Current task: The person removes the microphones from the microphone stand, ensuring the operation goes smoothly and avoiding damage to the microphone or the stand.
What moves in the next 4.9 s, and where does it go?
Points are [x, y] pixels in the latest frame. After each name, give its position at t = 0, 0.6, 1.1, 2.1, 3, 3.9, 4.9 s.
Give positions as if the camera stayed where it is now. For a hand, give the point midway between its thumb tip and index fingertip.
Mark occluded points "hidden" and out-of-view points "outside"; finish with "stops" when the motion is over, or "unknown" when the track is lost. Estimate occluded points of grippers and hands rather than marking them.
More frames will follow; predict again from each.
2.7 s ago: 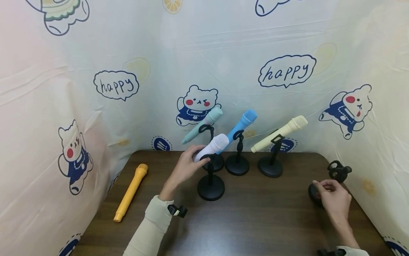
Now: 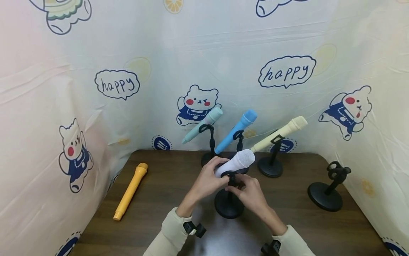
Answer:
white microphone: [233, 165] [230, 164] [228, 166] [222, 170] stops

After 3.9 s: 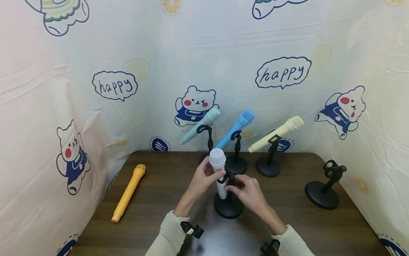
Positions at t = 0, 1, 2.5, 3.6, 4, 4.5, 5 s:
white microphone: [220, 172] [220, 172] [218, 163] [217, 157] [216, 155] [214, 150] [211, 147]
left hand: [215, 164] [217, 163] [216, 153] [215, 145] [213, 143] [210, 138] [205, 135]

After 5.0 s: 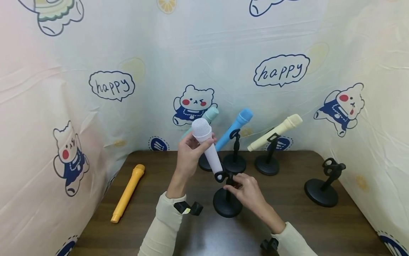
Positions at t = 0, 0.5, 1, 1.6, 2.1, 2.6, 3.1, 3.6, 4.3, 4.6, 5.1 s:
white microphone: [209, 147] [206, 144] [200, 141] [191, 142] [183, 145] [178, 152] [170, 159] [162, 166] [155, 173] [152, 176] [150, 179]
left hand: [203, 134] [199, 130] [191, 127] [183, 125] [178, 127] [177, 134] [171, 141] [164, 147] [155, 153] [153, 156] [150, 161]

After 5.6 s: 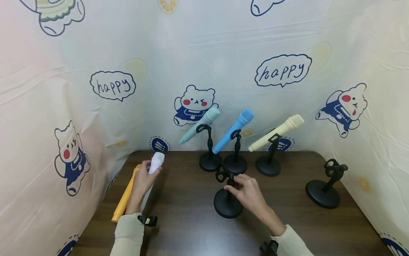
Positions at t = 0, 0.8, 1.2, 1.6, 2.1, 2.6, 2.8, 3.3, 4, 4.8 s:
white microphone: [148, 183] [144, 189] [142, 191] stops
left hand: [149, 166] [146, 172] [144, 176] [143, 178] [143, 179] [143, 178] [143, 178] [149, 169] [196, 165] [215, 172]

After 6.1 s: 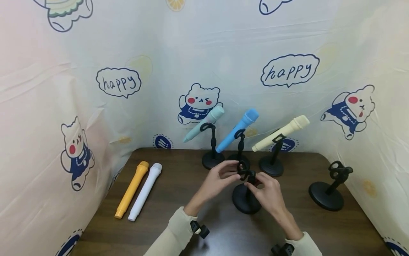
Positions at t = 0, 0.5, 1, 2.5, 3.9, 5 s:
black microphone stand: [247, 191] [262, 187] [277, 186] [300, 185] stops
left hand: [234, 169] [235, 172] [233, 173] [234, 174] [256, 156] [268, 136]
right hand: [242, 183] [257, 179] [275, 178] [300, 177] stops

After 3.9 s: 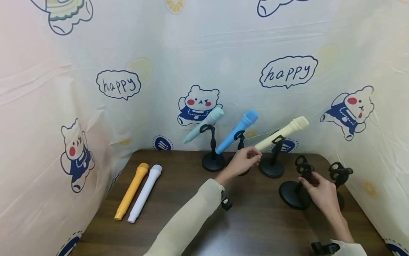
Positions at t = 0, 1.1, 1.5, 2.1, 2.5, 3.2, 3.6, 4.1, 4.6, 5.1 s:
cream microphone: [281, 134] [281, 135] [281, 136] [280, 138] [281, 140] [277, 142] [271, 141] [262, 143] [254, 146] [244, 151]
black microphone stand: [274, 160] [274, 160] [273, 162] [270, 166] [270, 169] [266, 172] [263, 173] [254, 177] [246, 180] [237, 184]
left hand: [255, 157] [268, 137] [271, 139] [270, 143] [275, 143] [271, 145] [265, 145] [256, 147] [248, 150] [236, 155]
right hand: [297, 178] [297, 179] [297, 179] [297, 178] [296, 178] [301, 179] [294, 187] [276, 185] [258, 179] [241, 177]

